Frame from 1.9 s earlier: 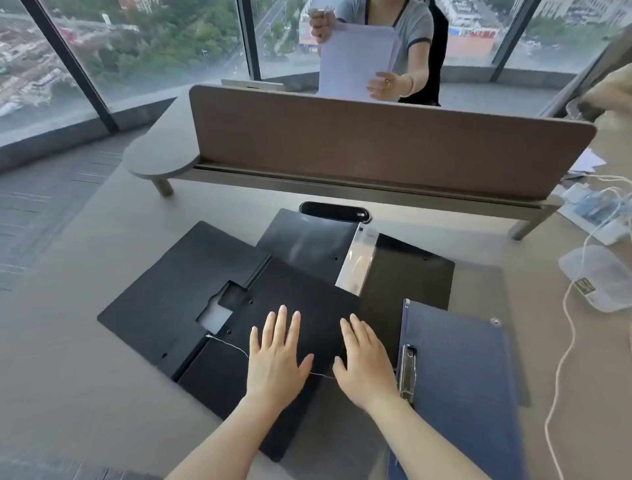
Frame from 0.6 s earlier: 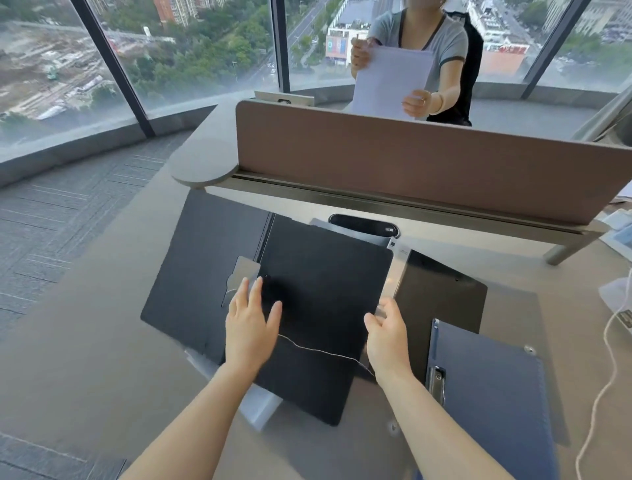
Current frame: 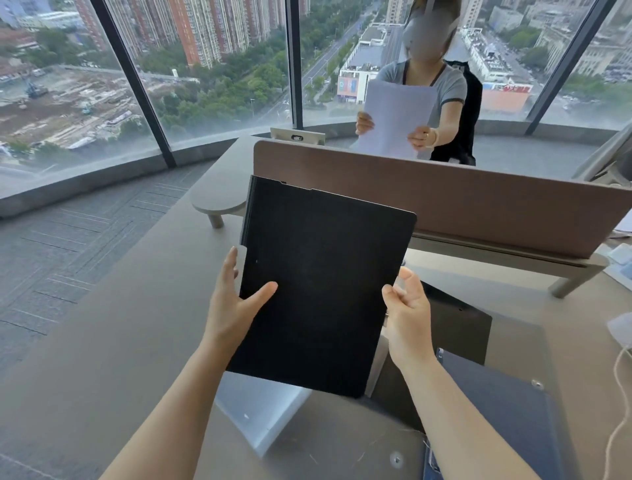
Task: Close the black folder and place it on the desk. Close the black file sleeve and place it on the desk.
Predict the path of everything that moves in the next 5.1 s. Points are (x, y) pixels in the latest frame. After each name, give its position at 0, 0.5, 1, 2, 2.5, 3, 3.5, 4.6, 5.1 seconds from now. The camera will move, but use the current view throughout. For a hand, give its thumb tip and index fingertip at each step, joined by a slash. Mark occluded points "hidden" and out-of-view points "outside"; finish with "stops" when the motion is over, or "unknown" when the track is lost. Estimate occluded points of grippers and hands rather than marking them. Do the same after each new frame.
plain black folder: (318, 287) (340, 298) (425, 385) (484, 467) (490, 473) (484, 444) stops
black folder with white spine label: (454, 327) (454, 327) (454, 327) (454, 327) (454, 327) (454, 327) (398, 309) (407, 297) (384, 269)
left hand: (272, 282)/(237, 247) (301, 299)/(302, 282) (389, 358)/(394, 347) (436, 419)/(429, 396) (442, 419)/(433, 398) (385, 374)/(373, 349) (384, 357)/(370, 323) (371, 339)/(353, 317) (347, 316)/(320, 290)
right hand: (387, 287)/(380, 266) (415, 277)/(404, 266) (496, 374)/(490, 354) (549, 461)/(555, 460) (550, 465)/(578, 453) (467, 388)/(474, 363) (474, 353)/(491, 347) (473, 324)/(470, 322) (453, 277)/(446, 271)

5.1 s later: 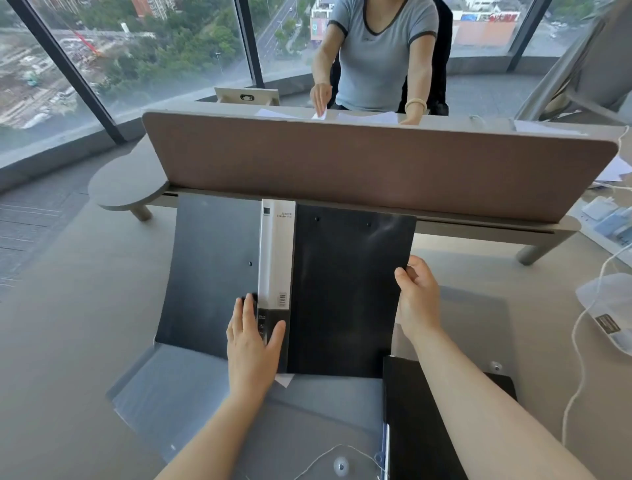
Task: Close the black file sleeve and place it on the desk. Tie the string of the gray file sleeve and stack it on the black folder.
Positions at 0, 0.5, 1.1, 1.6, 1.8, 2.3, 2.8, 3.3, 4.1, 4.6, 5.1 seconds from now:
black folder with white spine label: (286, 287) (293, 270) (318, 286) (434, 401) (456, 455) outside outside outside (456, 423) stops
translucent gray file sleeve: (188, 406) (188, 406) (188, 406) (188, 406) (188, 406) (188, 406) (188, 406) (188, 406) (188, 406) (188, 406) (219, 387)
left hand: (279, 323)/(248, 295) (257, 294)/(205, 265) (267, 305)/(260, 287) (378, 364)/(367, 352) (399, 397)/(396, 385) (401, 437)/(396, 426) (406, 442)/(378, 407) (409, 440)/(380, 398) (304, 380)/(290, 357) (263, 372)/(242, 343) (259, 379)/(236, 349)
right hand: (399, 266)/(393, 259) (383, 245)/(368, 232) (418, 248)/(405, 227) (504, 340)/(520, 308) (522, 384)/(532, 353) (521, 452)/(515, 422) (511, 440)/(514, 414) (527, 452)/(517, 432) (386, 363)/(381, 343) (300, 352)/(307, 320) (291, 329)/(294, 317)

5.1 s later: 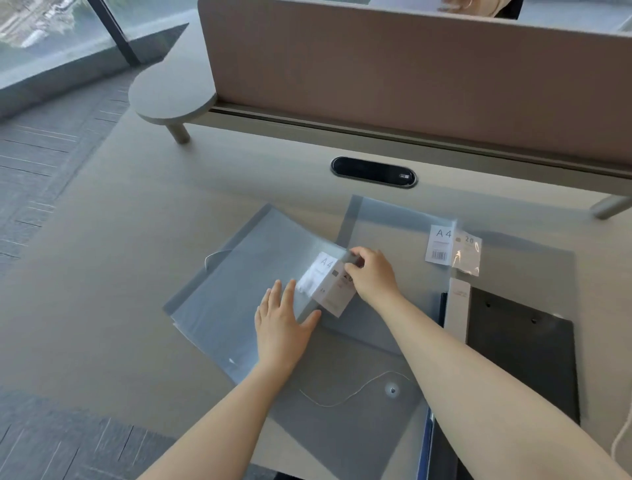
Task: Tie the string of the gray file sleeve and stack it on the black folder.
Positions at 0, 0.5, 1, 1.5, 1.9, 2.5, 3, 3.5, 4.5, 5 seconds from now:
translucent gray file sleeve: (276, 312) (284, 296) (312, 244) (324, 248) (303, 282) (294, 323) stops
left hand: (315, 307)/(290, 278) (311, 281)/(292, 249) (284, 220)/(271, 246) (260, 205)/(263, 202) (243, 243)/(245, 240) (245, 287)/(244, 295) (263, 311)/(233, 285) (321, 332)/(312, 294) (321, 333)/(301, 289) (319, 332)/(300, 289)
right hand: (348, 264)/(349, 252) (327, 226)/(322, 218) (382, 176)/(397, 129) (410, 216)/(396, 232) (373, 278)/(372, 283) (349, 320)/(347, 319) (348, 325)/(361, 329) (359, 309)/(357, 314) (352, 323)/(354, 335) (328, 294)/(331, 304)

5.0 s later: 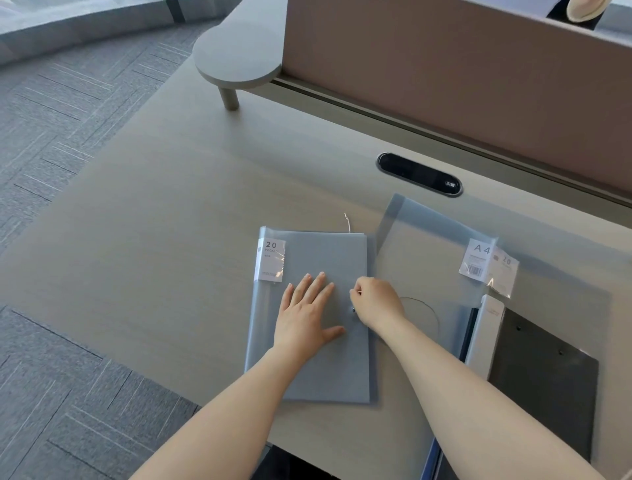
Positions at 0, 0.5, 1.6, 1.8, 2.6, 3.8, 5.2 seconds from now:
plain black folder: hidden hidden hidden hidden hidden outside (246, 380)
black folder with white spine label: (533, 391) (533, 391) (533, 391) (533, 391) (533, 391) outside (242, 370)
translucent gray file sleeve: (311, 315) (311, 317) (406, 317) (466, 353) (521, 427) (506, 416) (256, 281)
left hand: (344, 323)/(331, 278) (319, 316)/(307, 279) (354, 265)/(347, 258) (414, 301)/(411, 289) (486, 382)/(473, 360) (486, 396)/(466, 383) (214, 268)/(215, 268)
right hand: (358, 288)/(359, 299) (379, 297)/(383, 289) (486, 305)/(481, 309) (546, 354)/(534, 342) (587, 430)/(578, 421) (577, 433)/(598, 443) (321, 277)/(313, 269)

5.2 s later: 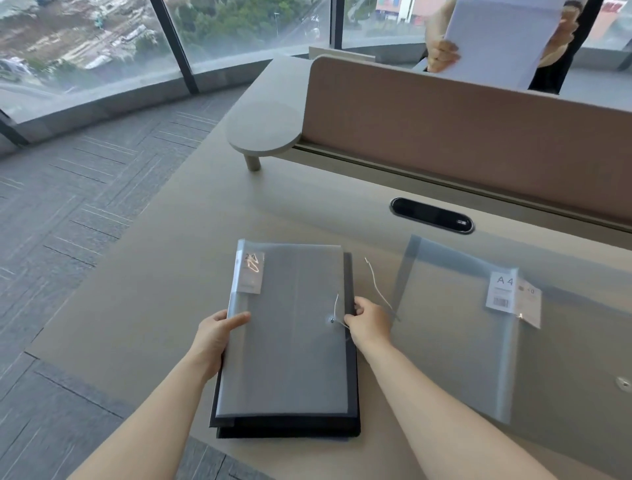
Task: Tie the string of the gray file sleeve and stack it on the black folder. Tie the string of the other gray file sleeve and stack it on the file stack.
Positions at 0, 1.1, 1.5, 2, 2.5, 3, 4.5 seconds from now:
black folder with white spine label: (286, 422) (302, 452) stops
translucent gray file sleeve: (288, 329) (264, 330) stops
translucent gray file sleeve: (504, 346) (504, 346) (504, 346) (523, 342) (520, 340) (541, 336) (405, 355)
left hand: (251, 319)/(250, 319) (369, 320)/(370, 303) (486, 358)/(476, 332) (516, 370)/(488, 325) (514, 372)/(486, 328) (538, 350)/(502, 300) (350, 304)/(348, 297)
right hand: (351, 321)/(342, 314) (468, 328)/(458, 319) (535, 326)/(531, 303) (525, 293)/(527, 267) (528, 276)/(518, 259) (548, 256)/(540, 253) (450, 328)/(447, 331)

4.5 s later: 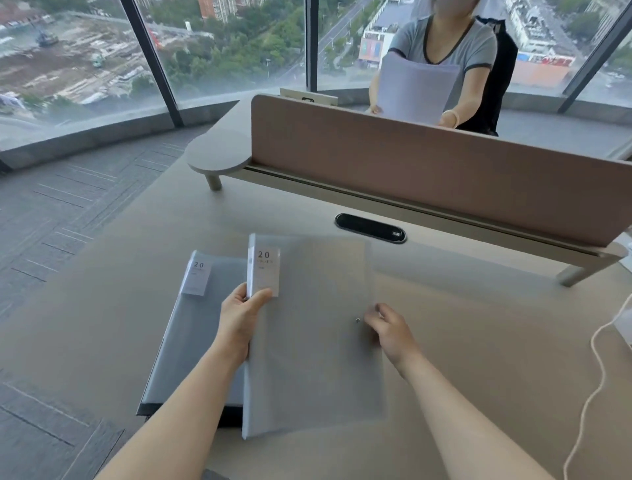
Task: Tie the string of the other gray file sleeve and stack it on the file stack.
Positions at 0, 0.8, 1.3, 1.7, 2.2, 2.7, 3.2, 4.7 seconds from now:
translucent gray file sleeve: (314, 335) (309, 361) (307, 358) (306, 359) (304, 360) (305, 360) (304, 361) (236, 334)
left hand: (273, 294)/(272, 289) (296, 355)/(294, 321) (336, 379)/(331, 338) (337, 379)/(332, 338) (335, 377)/(320, 332) (336, 377)/(321, 331) (323, 373)/(308, 331) (195, 307)/(186, 297)
right hand: (366, 318)/(363, 320) (358, 363)/(374, 368) (370, 370)/(386, 379) (354, 335)/(355, 345) (343, 359)/(346, 372) (359, 344)/(360, 354) (361, 332)/(365, 342) (296, 326)/(295, 332)

